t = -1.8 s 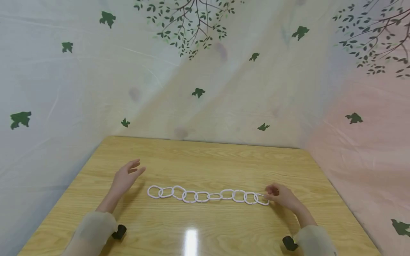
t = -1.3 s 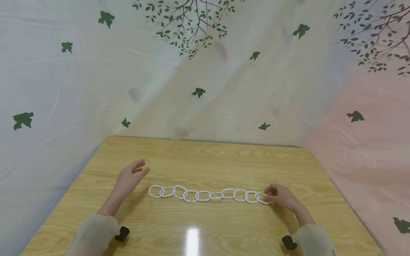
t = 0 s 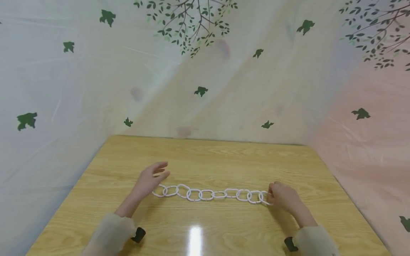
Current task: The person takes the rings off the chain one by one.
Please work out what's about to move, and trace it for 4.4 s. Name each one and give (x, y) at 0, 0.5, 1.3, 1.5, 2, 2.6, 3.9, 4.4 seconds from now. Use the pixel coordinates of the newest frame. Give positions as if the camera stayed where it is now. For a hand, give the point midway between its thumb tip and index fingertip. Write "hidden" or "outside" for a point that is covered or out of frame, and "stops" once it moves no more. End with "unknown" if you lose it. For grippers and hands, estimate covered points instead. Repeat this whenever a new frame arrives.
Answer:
white plastic ring: (266, 198) (261, 185) (256, 180) (254, 180) (248, 177) (239, 173) (235, 176) (235, 180)
white plastic ring: (255, 197) (254, 194) (252, 186) (250, 187) (246, 184) (238, 179) (232, 183) (229, 183)
white plastic ring: (243, 195) (244, 198) (243, 194) (243, 194) (240, 192) (233, 187) (227, 190) (224, 191)
white plastic ring chain: (194, 195) (194, 195) (195, 195) (195, 196) (197, 198) (200, 199) (204, 202) (204, 202)
right hand: (271, 196) (268, 183) (261, 179) (258, 178) (252, 176) (242, 171) (239, 172) (238, 176)

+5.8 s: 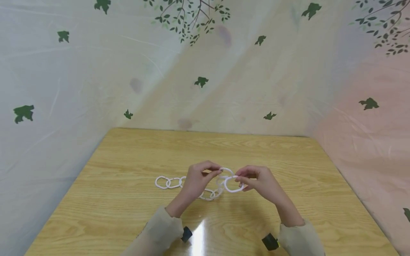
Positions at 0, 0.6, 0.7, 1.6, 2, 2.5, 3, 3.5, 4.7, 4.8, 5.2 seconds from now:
white plastic ring: (234, 184) (239, 184) (240, 183) (248, 182) (251, 183) stops
white plastic ring chain: (204, 194) (205, 196) (205, 196) (205, 196) (204, 196) (204, 197) (204, 197) (204, 196) (187, 183) stops
left hand: (223, 170) (222, 172) (222, 172) (219, 172) (218, 172) (218, 172) (218, 173) (218, 172) (226, 177) stops
right hand: (237, 178) (242, 177) (243, 177) (252, 177) (256, 180) (259, 182) (260, 183) (247, 169) (226, 172) (227, 171) (230, 167)

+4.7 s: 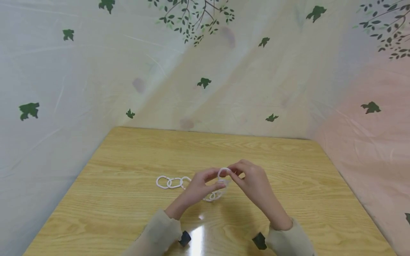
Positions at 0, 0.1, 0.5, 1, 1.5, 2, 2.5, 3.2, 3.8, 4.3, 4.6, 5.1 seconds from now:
white plastic ring: (225, 174) (225, 174) (227, 171) (232, 168) (236, 168) (236, 169) (235, 170) (229, 167) stops
white plastic ring: (221, 183) (222, 183) (222, 181) (221, 177) (222, 175) (221, 173) (219, 172) (222, 171) (223, 173) (223, 175) stops
white plastic ring chain: (188, 183) (188, 183) (188, 183) (186, 183) (183, 183) stops
left hand: (228, 178) (228, 179) (228, 180) (225, 179) (221, 176) (217, 173) (215, 171) (218, 172) (219, 175) (219, 176) stops
right hand: (228, 173) (228, 172) (232, 168) (238, 164) (242, 164) (244, 167) (242, 170) (235, 169) stops

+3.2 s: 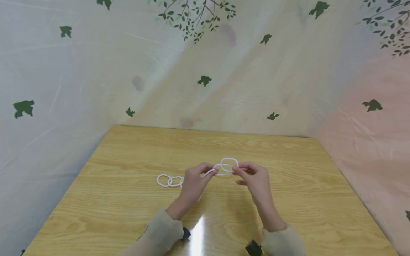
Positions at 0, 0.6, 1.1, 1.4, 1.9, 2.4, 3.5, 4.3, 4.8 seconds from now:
white plastic ring: (229, 165) (226, 163) (226, 164) (226, 166) (227, 166) (230, 165) (264, 170) (270, 182) (269, 183)
right hand: (235, 167) (231, 166) (230, 166) (231, 167) (232, 167) (236, 167) (271, 170) (277, 184) (276, 185)

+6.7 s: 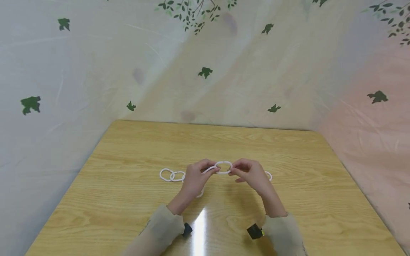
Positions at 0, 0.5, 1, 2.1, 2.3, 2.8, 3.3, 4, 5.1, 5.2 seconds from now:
white plastic ring: (249, 175) (249, 175) (249, 175) (249, 175) (249, 175) (249, 175) (249, 175) (249, 175) (239, 174) (238, 174)
white plastic ring: (266, 176) (266, 176) (266, 176) (266, 176) (266, 176) (266, 176) (266, 176) (266, 176) (254, 177) (253, 177)
white plastic ring: (224, 168) (226, 165) (226, 169) (226, 175) (226, 173) (230, 170) (258, 160) (282, 171) (269, 176) (268, 176)
right hand: (231, 169) (233, 164) (233, 166) (232, 170) (232, 168) (236, 166) (265, 159) (291, 171) (277, 178) (276, 178)

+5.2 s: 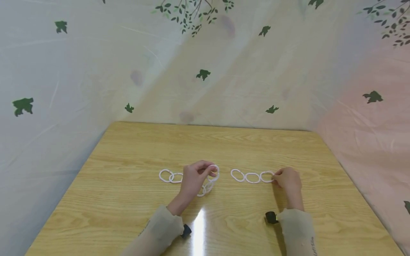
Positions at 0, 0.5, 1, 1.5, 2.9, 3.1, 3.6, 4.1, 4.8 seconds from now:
white plastic ring: (213, 173) (213, 173) (212, 172) (213, 173) (224, 169) (226, 167) (233, 161) stops
left hand: (216, 167) (216, 167) (216, 166) (217, 166) (224, 175) (224, 175) (223, 174) (220, 172) (220, 171)
right hand: (275, 179) (274, 180) (257, 168) (231, 171) (230, 168) (232, 166) (240, 160) (241, 159) (243, 159)

